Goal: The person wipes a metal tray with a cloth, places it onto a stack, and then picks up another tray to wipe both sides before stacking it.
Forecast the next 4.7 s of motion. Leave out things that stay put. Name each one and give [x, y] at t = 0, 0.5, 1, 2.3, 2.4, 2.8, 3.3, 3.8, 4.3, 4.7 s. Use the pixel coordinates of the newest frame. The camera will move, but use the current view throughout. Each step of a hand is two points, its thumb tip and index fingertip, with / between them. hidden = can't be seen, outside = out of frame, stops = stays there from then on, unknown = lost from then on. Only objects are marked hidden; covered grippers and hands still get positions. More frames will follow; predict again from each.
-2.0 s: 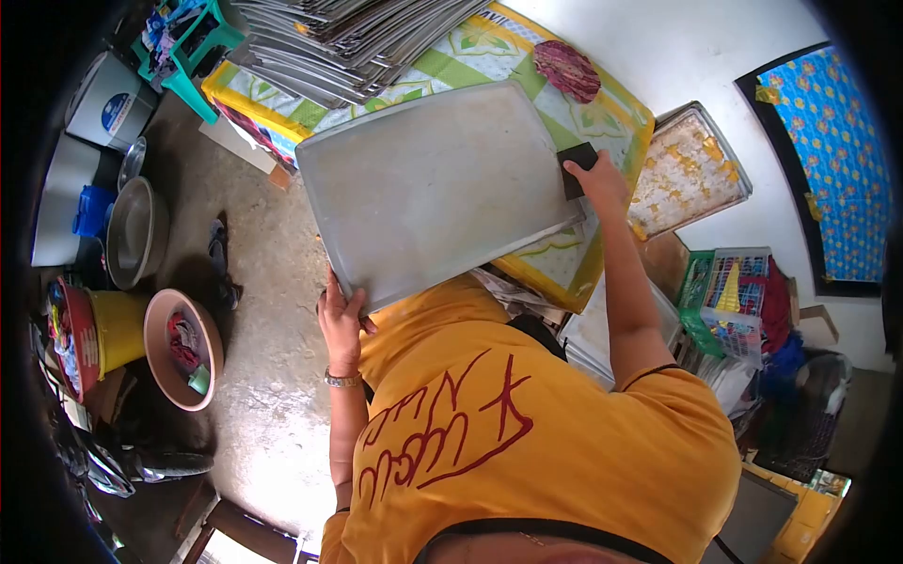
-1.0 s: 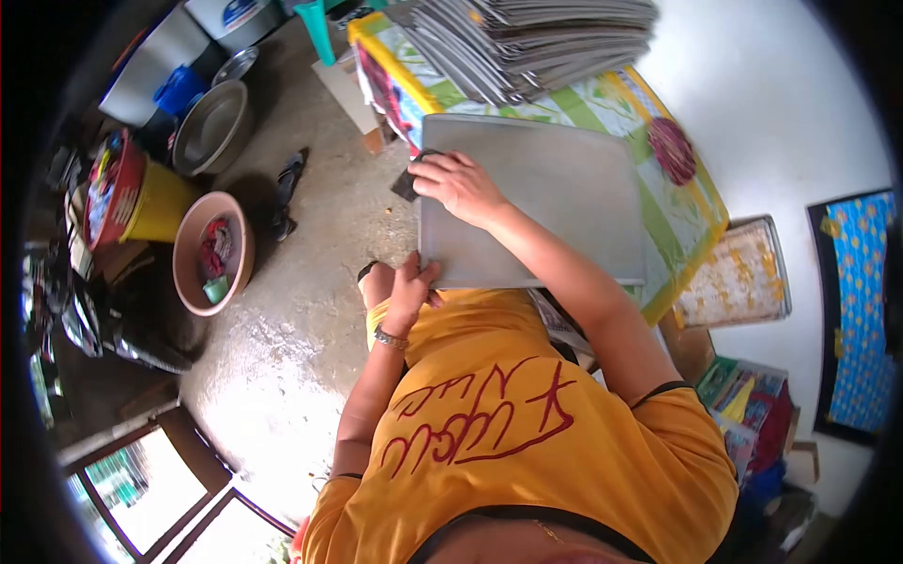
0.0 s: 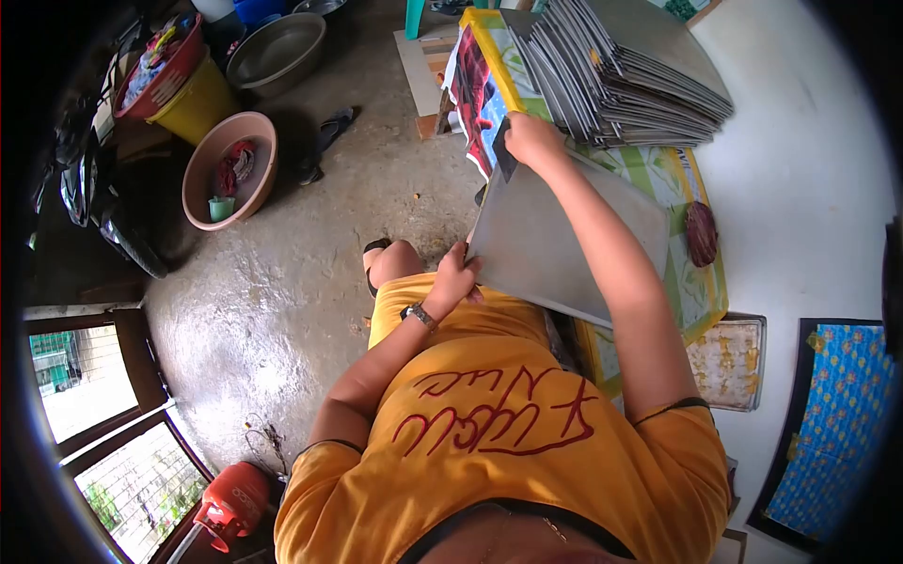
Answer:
gray metal baking tray: [562, 237] [554, 230] [572, 219] [574, 220] [574, 221] [573, 222] [571, 222] [572, 223] [576, 239] [583, 238]
flat square metal scraper: [504, 149] [471, 184] [460, 136] [470, 142] [461, 163] [473, 142] [467, 168] [473, 145] [558, 181] [670, 261]
right hand: [511, 135]/[513, 127] [472, 159]/[473, 159] [478, 146]/[480, 139] [482, 151]/[477, 146] [483, 160]/[479, 154] [492, 156]/[492, 144] [480, 168]/[488, 159] [491, 164]/[498, 157] [576, 189]/[576, 180] [664, 247]/[678, 262]

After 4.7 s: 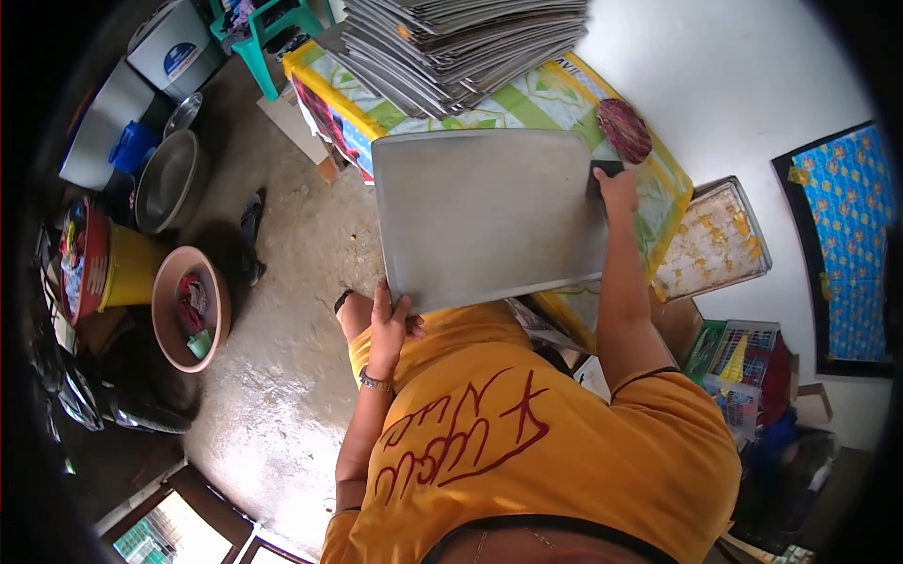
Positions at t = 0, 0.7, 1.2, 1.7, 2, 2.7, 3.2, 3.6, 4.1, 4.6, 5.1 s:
gray metal baking tray: [487, 216] [485, 214] [516, 209] [500, 211] [494, 211] [494, 212] [494, 203] [484, 206] [480, 207] [491, 209] [504, 211]
flat square metal scraper: [601, 178] [559, 162] [450, 182] [355, 191] [353, 187] [528, 172] [588, 141] [568, 139] [528, 135] [490, 136] [420, 151]
left hand: [406, 298]/[397, 282] [417, 302]/[408, 290] [435, 302]/[428, 299] [429, 302]/[424, 301] [415, 300]/[410, 297] [416, 303]/[412, 294] [418, 302]/[410, 289] [409, 300]/[401, 286] [418, 305]/[388, 269] [427, 309]/[394, 274] [430, 310]/[397, 275]
right hand: [587, 168]/[610, 174] [531, 162]/[555, 159] [466, 180]/[496, 165] [362, 186]/[379, 172] [367, 186]/[373, 183] [538, 163]/[546, 162] [588, 136]/[612, 133] [562, 137]/[582, 125] [528, 140]/[550, 129] [484, 142]/[507, 134] [430, 155]/[452, 139]

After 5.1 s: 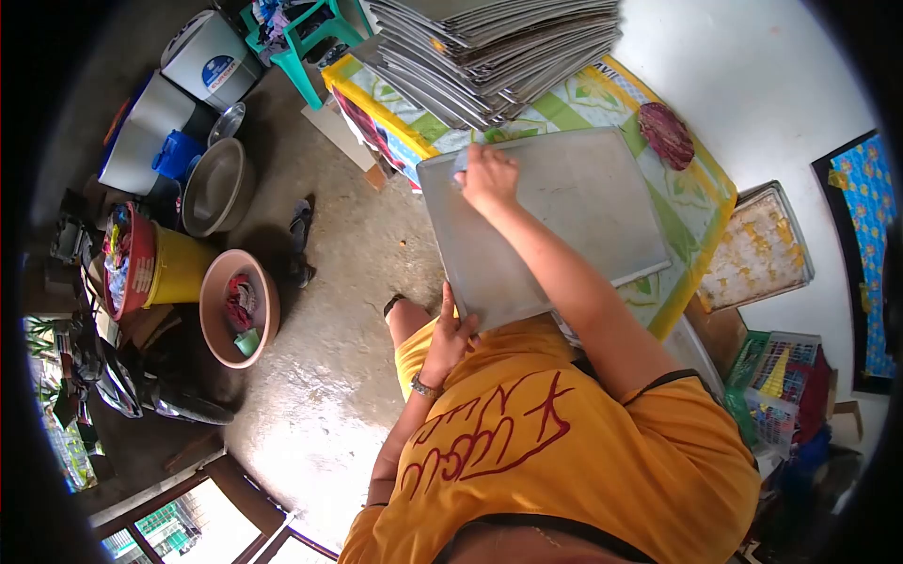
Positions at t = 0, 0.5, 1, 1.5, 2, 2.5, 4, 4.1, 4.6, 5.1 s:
flat square metal scraper: [463, 164] [494, 160] [388, 186] [396, 193] [471, 182] [633, 176] [628, 177] [553, 191] [513, 233] [581, 223]
left hand: [474, 320]/[442, 285] [471, 323]/[440, 289] [476, 320]/[451, 293] [475, 318]/[461, 304] [477, 320]/[462, 304] [478, 318]/[457, 293] [479, 321]/[453, 291] stops
right hand: [473, 167]/[494, 150] [477, 168]/[501, 157] [403, 189]/[406, 178] [423, 203]/[415, 195] [491, 178]/[493, 163] [625, 177]/[652, 181] [601, 177]/[621, 179] [555, 197]/[578, 189] [522, 235]/[544, 223] [584, 231]/[612, 220]

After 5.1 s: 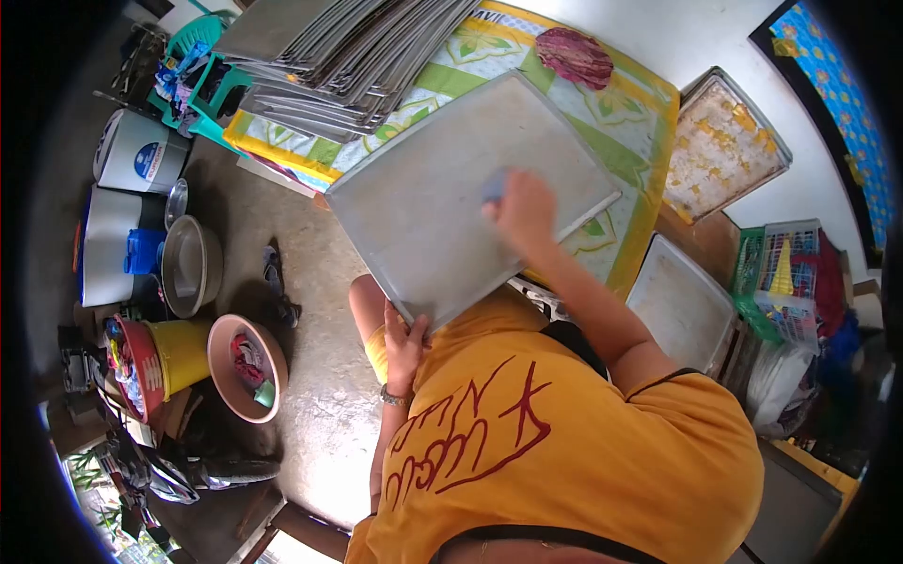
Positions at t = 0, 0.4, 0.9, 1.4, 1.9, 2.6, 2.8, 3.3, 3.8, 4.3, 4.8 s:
gray metal baking tray: [466, 195] [464, 196] [464, 196] [448, 200] [457, 198] [463, 197] [460, 196] [448, 211] [448, 207] [447, 206] [440, 212]
flat square metal scraper: [495, 188] [493, 185] [409, 250] [580, 149] [598, 146] [582, 135] [592, 114] [396, 143] [287, 234] [329, 236] [336, 218]
left hand: [423, 317]/[392, 297] [422, 316]/[389, 298] [420, 315]/[389, 296] [406, 319]/[372, 287] [409, 321]/[374, 298] [411, 320]/[376, 297] [411, 319]/[375, 298] [409, 321]/[376, 299] [408, 322]/[393, 309] stops
right hand: [502, 195]/[529, 172] [499, 196]/[523, 172] [418, 255]/[436, 217] [561, 157]/[595, 147] [579, 148]/[620, 145] [569, 126]/[596, 131] [575, 99]/[597, 110] [415, 145]/[421, 126] [306, 232]/[299, 227] [346, 238]/[332, 240] [358, 206]/[338, 217]

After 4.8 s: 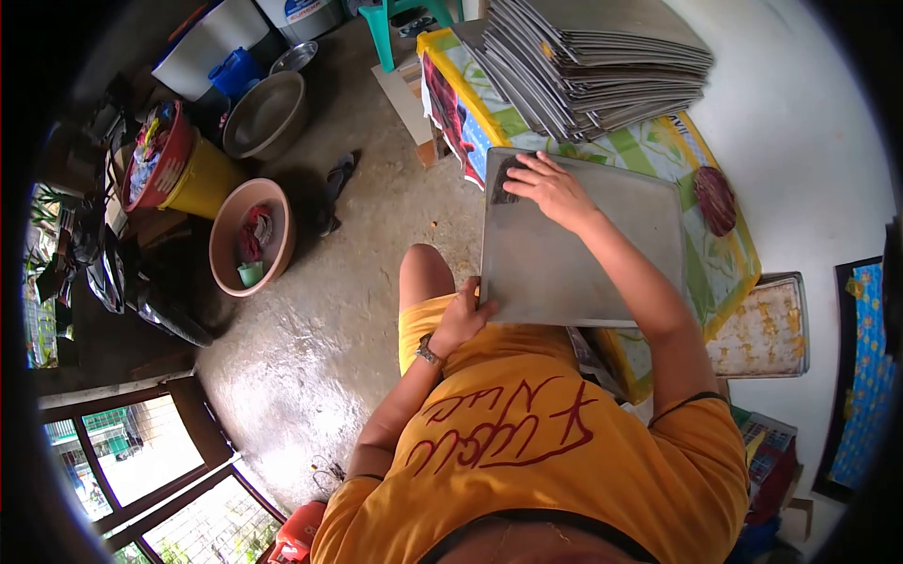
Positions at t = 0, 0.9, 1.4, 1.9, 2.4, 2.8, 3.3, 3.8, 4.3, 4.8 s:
flat square metal scraper: [506, 182] [459, 173] [444, 167] [502, 157] [465, 147] [501, 153] [684, 215] [621, 188] [578, 180] [621, 190]
left hand: [493, 305]/[479, 283] [493, 303]/[479, 279] [494, 303]/[479, 280] [495, 303]/[480, 279] [494, 301]/[479, 278] [496, 303]/[485, 284] [497, 304]/[478, 261] [499, 306]/[476, 264] [508, 310]/[482, 270] [508, 312]/[484, 273]
right hand: [533, 188]/[508, 183] [463, 167]/[465, 158] [462, 172]/[460, 163] [513, 147]/[517, 139] [480, 152]/[486, 145] [524, 162]/[528, 147] [681, 203]/[704, 214] [625, 189]/[649, 186] [577, 188]/[601, 182] [609, 180]/[632, 184]

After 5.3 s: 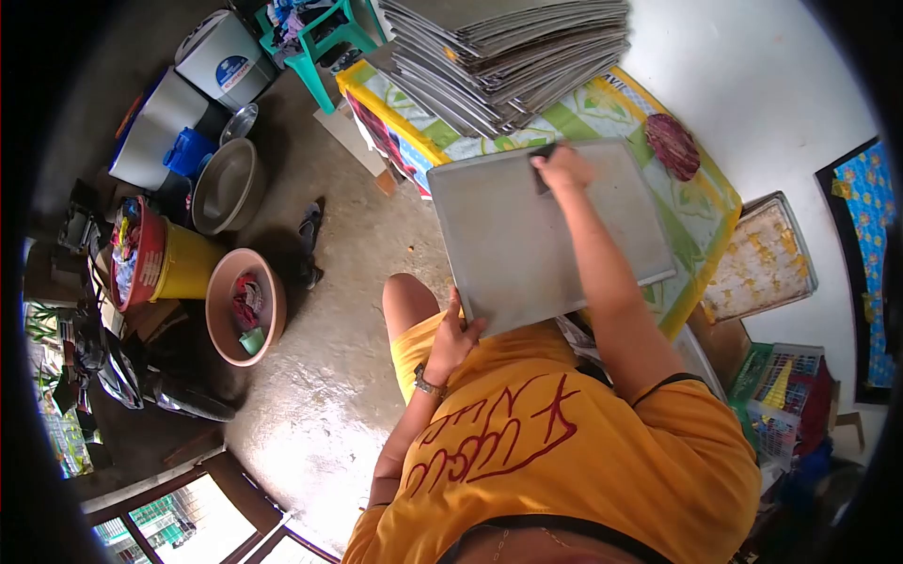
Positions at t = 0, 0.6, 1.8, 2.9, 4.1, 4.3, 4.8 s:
flat square metal scraper: [542, 162] [459, 162] [639, 181] [623, 192] [521, 252] [642, 232] [677, 248]
right hand: [532, 161]/[557, 152] [461, 171]/[485, 150] [618, 187]/[644, 176] [617, 197]/[641, 180] [524, 263]/[550, 240] [621, 234]/[647, 229] [656, 241]/[682, 242]

